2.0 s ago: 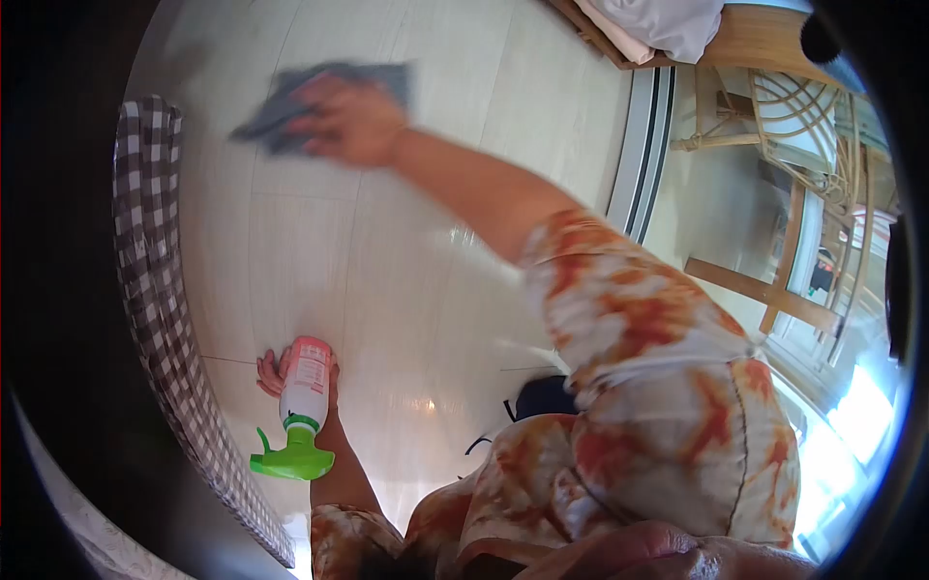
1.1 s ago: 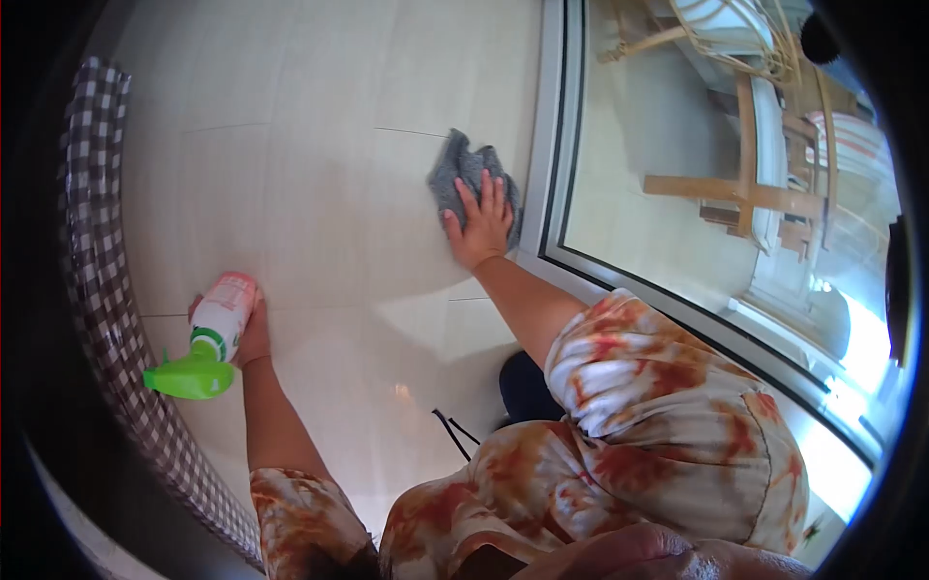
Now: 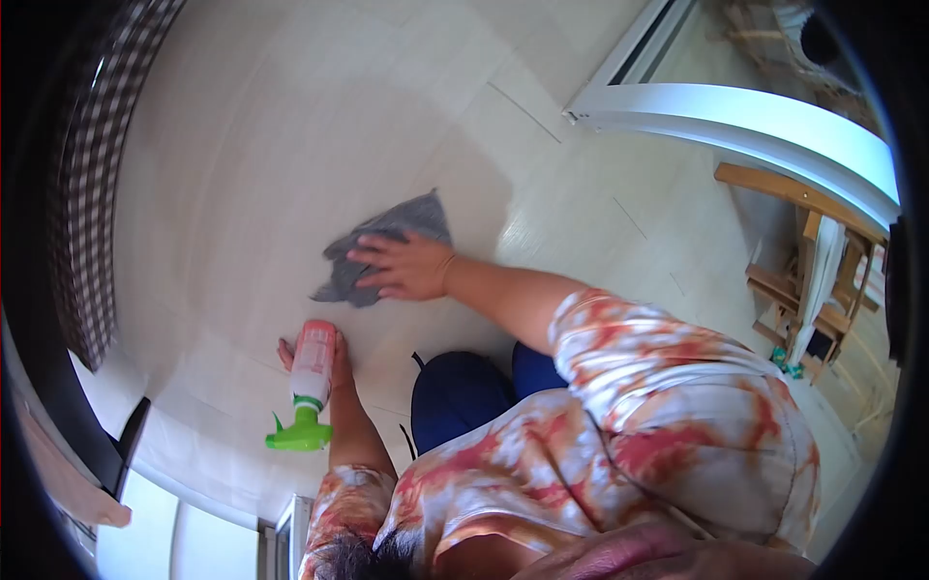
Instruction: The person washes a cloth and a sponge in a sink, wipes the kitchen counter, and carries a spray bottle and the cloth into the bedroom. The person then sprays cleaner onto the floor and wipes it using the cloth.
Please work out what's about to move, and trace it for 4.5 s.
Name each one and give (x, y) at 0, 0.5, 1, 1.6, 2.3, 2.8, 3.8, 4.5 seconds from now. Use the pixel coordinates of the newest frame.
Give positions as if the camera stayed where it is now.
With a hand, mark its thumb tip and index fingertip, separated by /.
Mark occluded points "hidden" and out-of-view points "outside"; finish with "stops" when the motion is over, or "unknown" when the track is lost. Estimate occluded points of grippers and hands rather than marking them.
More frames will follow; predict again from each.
gray cloth: (386, 246) (546, 32) (330, 317) (274, 484) (288, 424) (444, 322) (655, 308) (672, 322)
spray bottle with green trigger: (309, 380) (313, 369) (356, 430) (359, 484) (363, 479) (349, 500) (490, 435) (671, 378)
left hand: (335, 332)/(309, 328) (336, 331)/(282, 338) (354, 426)/(330, 428) (354, 475)/(344, 479) (354, 465)/(343, 474) (355, 500)/(347, 503) (503, 421)/(486, 410) (675, 367)/(685, 345)
right hand: (382, 286)/(361, 271) (521, 34)/(534, 12) (317, 330)/(301, 309) (284, 490)/(271, 488) (303, 428)/(284, 422) (432, 331)/(424, 312) (637, 314)/(651, 296) (660, 322)/(674, 309)

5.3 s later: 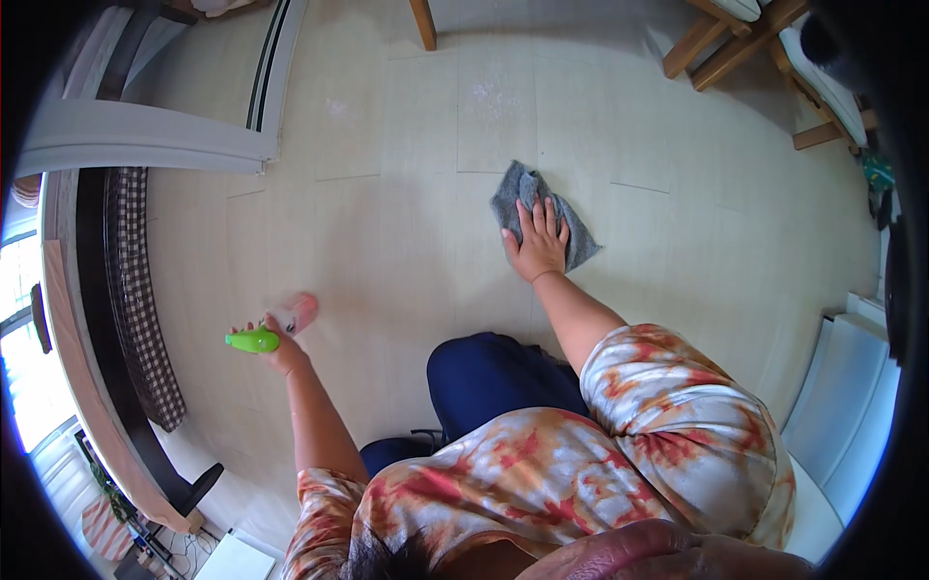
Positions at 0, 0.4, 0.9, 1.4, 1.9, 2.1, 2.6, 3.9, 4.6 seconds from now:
gray cloth: (539, 213) (564, 172) (414, 131) (377, 226) (310, 20) (336, 162) (332, 57) outside outside
left hand: (266, 311)/(253, 315) (349, 334)/(332, 331) (287, 201)/(273, 199) (291, 195)/(277, 187) (292, 196)/(278, 189) (292, 198)/(277, 190) (291, 194)/(277, 189) (386, 80)/(381, 61) (391, 80)/(383, 67)
right hand: (508, 228)/(522, 196) (561, 154)/(585, 149) (426, 151)/(419, 133) (355, 247)/(341, 243) (317, 42)/(318, 33) (319, 172)/(312, 174) (327, 85)/(328, 74) (498, 39)/(495, 22) outside

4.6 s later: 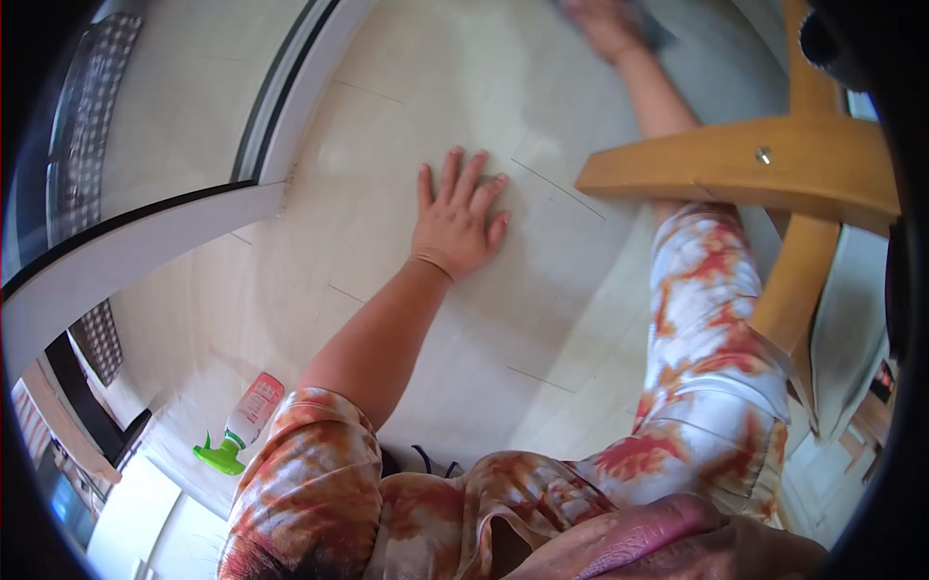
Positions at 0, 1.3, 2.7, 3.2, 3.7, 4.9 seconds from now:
gray cloth: (621, 20) (723, 443) (678, 477) outside outside (702, 393)
left hand: (502, 214)/(502, 176) (670, 345)/(689, 279) (666, 423)/(679, 390) unknown
right hand: (563, 4)/outside (720, 420)/(722, 425) (680, 431)/(687, 407) unknown

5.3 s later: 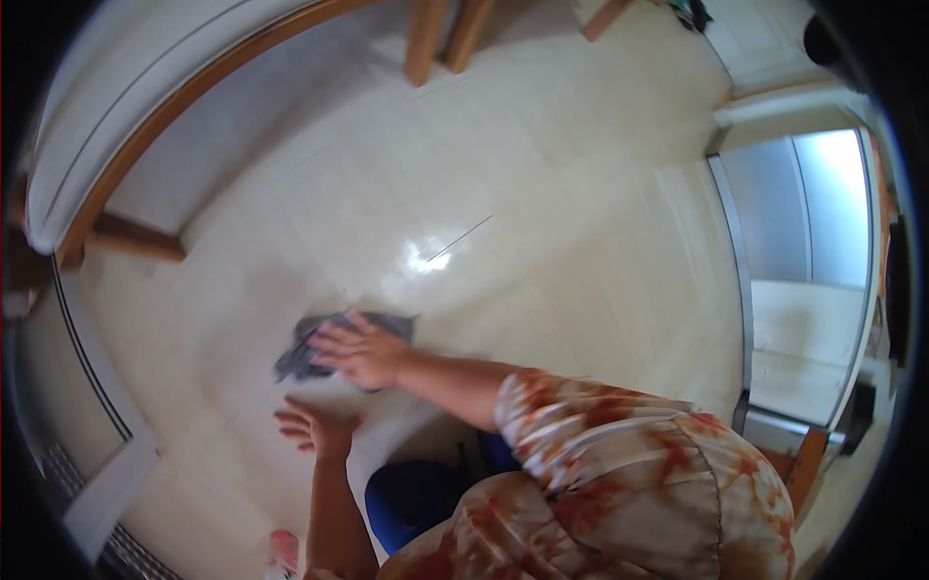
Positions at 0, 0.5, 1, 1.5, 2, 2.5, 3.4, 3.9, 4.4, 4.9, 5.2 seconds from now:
gray cloth: (343, 345) (627, 262) (571, 117) (588, 71) (487, 255) (584, 158) (567, 177) (362, 447) (297, 481) (307, 495) (305, 523)
spray bottle with green trigger: (280, 558) (280, 558) (280, 558) (280, 558) (280, 558) (280, 558) (280, 558) (280, 558) (263, 577) (494, 572) (492, 557)
left hand: (362, 414)/(283, 401) (452, 170)/(393, 133) (358, 248)/(291, 215) (354, 257)/(289, 217) (360, 248)/(295, 214) (371, 243)/(298, 211) (380, 301)/(335, 301) (296, 554)/outside (253, 561)/outside (484, 549)/(478, 567) (470, 542)/(467, 561)
right hand: (341, 372)/(315, 353) (604, 265)/(622, 254) (541, 125)/(551, 115) (572, 75)/(578, 70) (486, 258)/(474, 239) (569, 170)/(573, 153) (562, 170)/(573, 155) (378, 436)/(352, 428) (316, 463)/(290, 451) (286, 440)/(258, 421) (278, 497)/(257, 480)

